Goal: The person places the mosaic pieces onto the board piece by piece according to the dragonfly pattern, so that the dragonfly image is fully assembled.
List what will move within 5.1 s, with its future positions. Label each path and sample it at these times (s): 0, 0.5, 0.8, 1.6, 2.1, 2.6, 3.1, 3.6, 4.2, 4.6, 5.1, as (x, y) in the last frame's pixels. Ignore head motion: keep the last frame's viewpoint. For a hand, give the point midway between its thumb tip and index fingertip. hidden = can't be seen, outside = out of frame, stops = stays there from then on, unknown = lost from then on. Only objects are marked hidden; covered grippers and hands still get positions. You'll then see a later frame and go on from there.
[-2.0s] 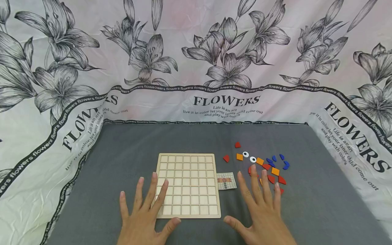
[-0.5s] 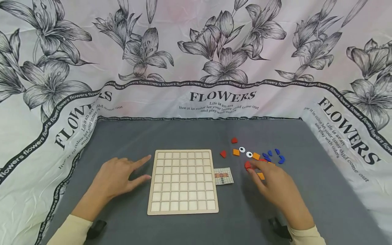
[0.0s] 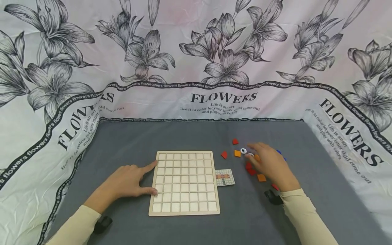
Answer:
white googly eye piece: (243, 151) (243, 151) (243, 151) (227, 151) (202, 155) (186, 158) (178, 163) stops
right hand: (248, 152) (243, 152) (243, 152) (229, 152) (204, 156) (189, 159) (180, 164) (179, 164) (178, 164) (178, 165) (203, 150)

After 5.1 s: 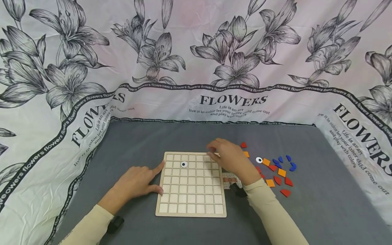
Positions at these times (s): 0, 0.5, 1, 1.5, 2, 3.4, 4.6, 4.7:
white googly eye piece: (258, 160) (258, 160) (259, 160) (258, 160) (258, 161) (203, 162) (191, 164) (191, 164)
right hand: (211, 152) (255, 151) (260, 161) (260, 162) (260, 162) (207, 163) (196, 163) (196, 163)

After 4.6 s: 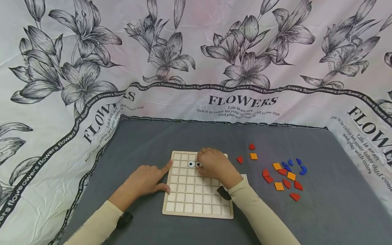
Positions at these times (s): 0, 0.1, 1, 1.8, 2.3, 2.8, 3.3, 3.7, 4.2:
right hand: (203, 164) (203, 164) (203, 164) (204, 165) (234, 151) (252, 146) (252, 150) (253, 148) (255, 147)

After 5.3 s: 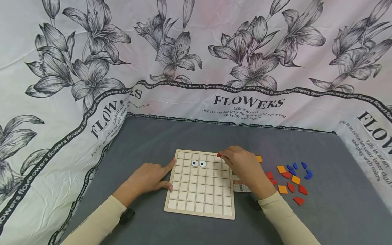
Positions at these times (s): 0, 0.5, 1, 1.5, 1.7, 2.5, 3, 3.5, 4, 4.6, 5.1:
red quarter-circle piece: (219, 155) (197, 168) (195, 172) stops
right hand: (224, 156) (203, 170) (201, 173) (198, 174) (199, 175) (201, 181) (225, 172) (255, 166) (253, 162) (244, 164) (245, 163)

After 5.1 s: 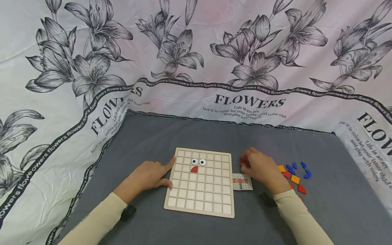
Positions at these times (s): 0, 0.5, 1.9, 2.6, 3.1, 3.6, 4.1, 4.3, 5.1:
red quarter-circle piece: (243, 163) (243, 163) (203, 170) stops
right hand: (245, 162) (244, 165) (206, 171) (205, 170) (205, 170) (205, 169) (227, 167) (238, 165) (288, 182)

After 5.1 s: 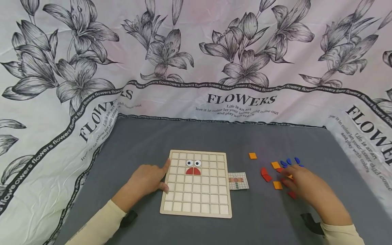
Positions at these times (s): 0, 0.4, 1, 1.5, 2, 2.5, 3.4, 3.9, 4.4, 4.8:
red quarter-circle piece: (284, 181) (284, 181) (285, 183) (260, 175) (225, 178) (204, 177) (187, 178) stops
right hand: (282, 178) (285, 183) (286, 185) (262, 178) (230, 179) (210, 178) (191, 177) (190, 177) (192, 177) (194, 180)

